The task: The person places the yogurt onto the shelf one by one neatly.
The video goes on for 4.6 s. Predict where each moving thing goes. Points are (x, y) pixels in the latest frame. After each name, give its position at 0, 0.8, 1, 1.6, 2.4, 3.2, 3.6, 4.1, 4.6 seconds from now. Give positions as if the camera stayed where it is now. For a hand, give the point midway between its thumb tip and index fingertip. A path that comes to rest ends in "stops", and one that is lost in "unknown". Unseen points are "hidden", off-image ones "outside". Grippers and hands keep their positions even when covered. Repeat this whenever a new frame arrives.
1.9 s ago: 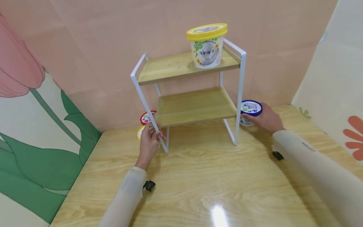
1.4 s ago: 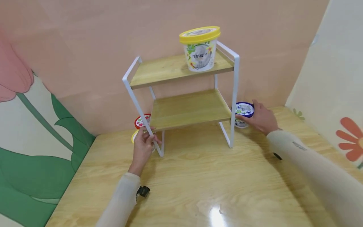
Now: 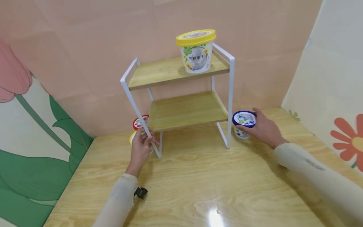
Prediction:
yogurt cup with blue lid: (244, 124) (245, 132) (245, 134) (245, 138) (245, 144) (243, 146) stops
right hand: (253, 117) (254, 128) (254, 129) (253, 133) (253, 139) (250, 141) (255, 139) (253, 143) (252, 144)

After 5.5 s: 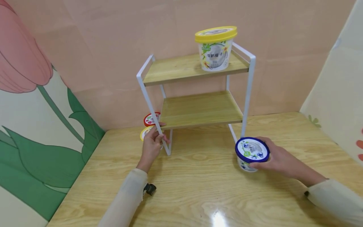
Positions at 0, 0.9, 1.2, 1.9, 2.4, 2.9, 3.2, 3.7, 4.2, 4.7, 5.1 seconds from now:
yogurt cup with blue lid: (251, 154) (244, 154) (243, 154) (240, 154) (241, 153) (241, 153) (242, 153) (242, 152) (243, 149) (243, 145) (244, 141)
right hand: (261, 151) (253, 152) (252, 152) (250, 151) (250, 151) (250, 150) (250, 150) (250, 148) (251, 145) (252, 142) (254, 137)

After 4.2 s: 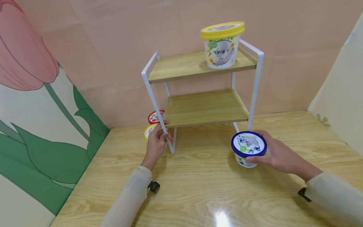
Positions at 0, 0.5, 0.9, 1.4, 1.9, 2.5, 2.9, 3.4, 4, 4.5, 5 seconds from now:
yogurt cup with blue lid: (248, 148) (249, 144) (250, 140) (252, 132) (251, 126) (251, 119) (247, 115) (239, 115) (231, 114) (226, 110) (222, 107)
right hand: (257, 145) (258, 141) (260, 136) (260, 129) (260, 122) (261, 115) (257, 114) (246, 114) (239, 112) (235, 105) (230, 102)

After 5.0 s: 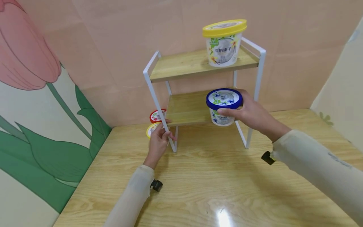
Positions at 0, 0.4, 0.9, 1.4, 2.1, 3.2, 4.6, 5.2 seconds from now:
right hand: (232, 100) (229, 98) (229, 96) (229, 95) (228, 99) (260, 135) (253, 131) (253, 136)

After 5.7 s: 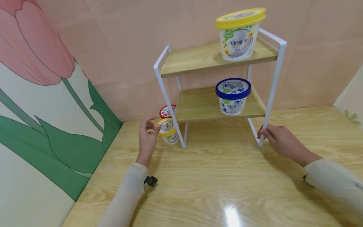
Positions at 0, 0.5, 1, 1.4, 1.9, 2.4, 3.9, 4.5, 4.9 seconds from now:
yogurt cup with yellow lid: (168, 131) (168, 130) (170, 130) (170, 130) (169, 136) (170, 145) (171, 150) (175, 152) (179, 153)
left hand: (166, 122) (172, 126) (173, 125) (174, 124) (173, 131) (173, 139) (173, 145) (179, 149) (182, 149)

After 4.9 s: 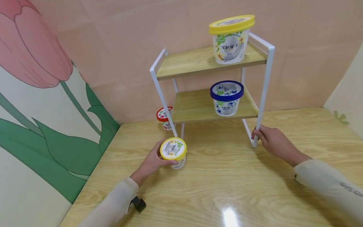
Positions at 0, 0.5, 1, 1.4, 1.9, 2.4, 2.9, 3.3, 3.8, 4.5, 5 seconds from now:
yogurt cup with yellow lid: (174, 153) (177, 152) (177, 150) (176, 148) (175, 144) (176, 140) (176, 135) (175, 134) (173, 128) (171, 121) (170, 117)
left hand: (179, 150) (181, 149) (180, 147) (180, 145) (179, 142) (179, 137) (180, 133) (179, 131) (176, 125) (174, 118) (172, 114)

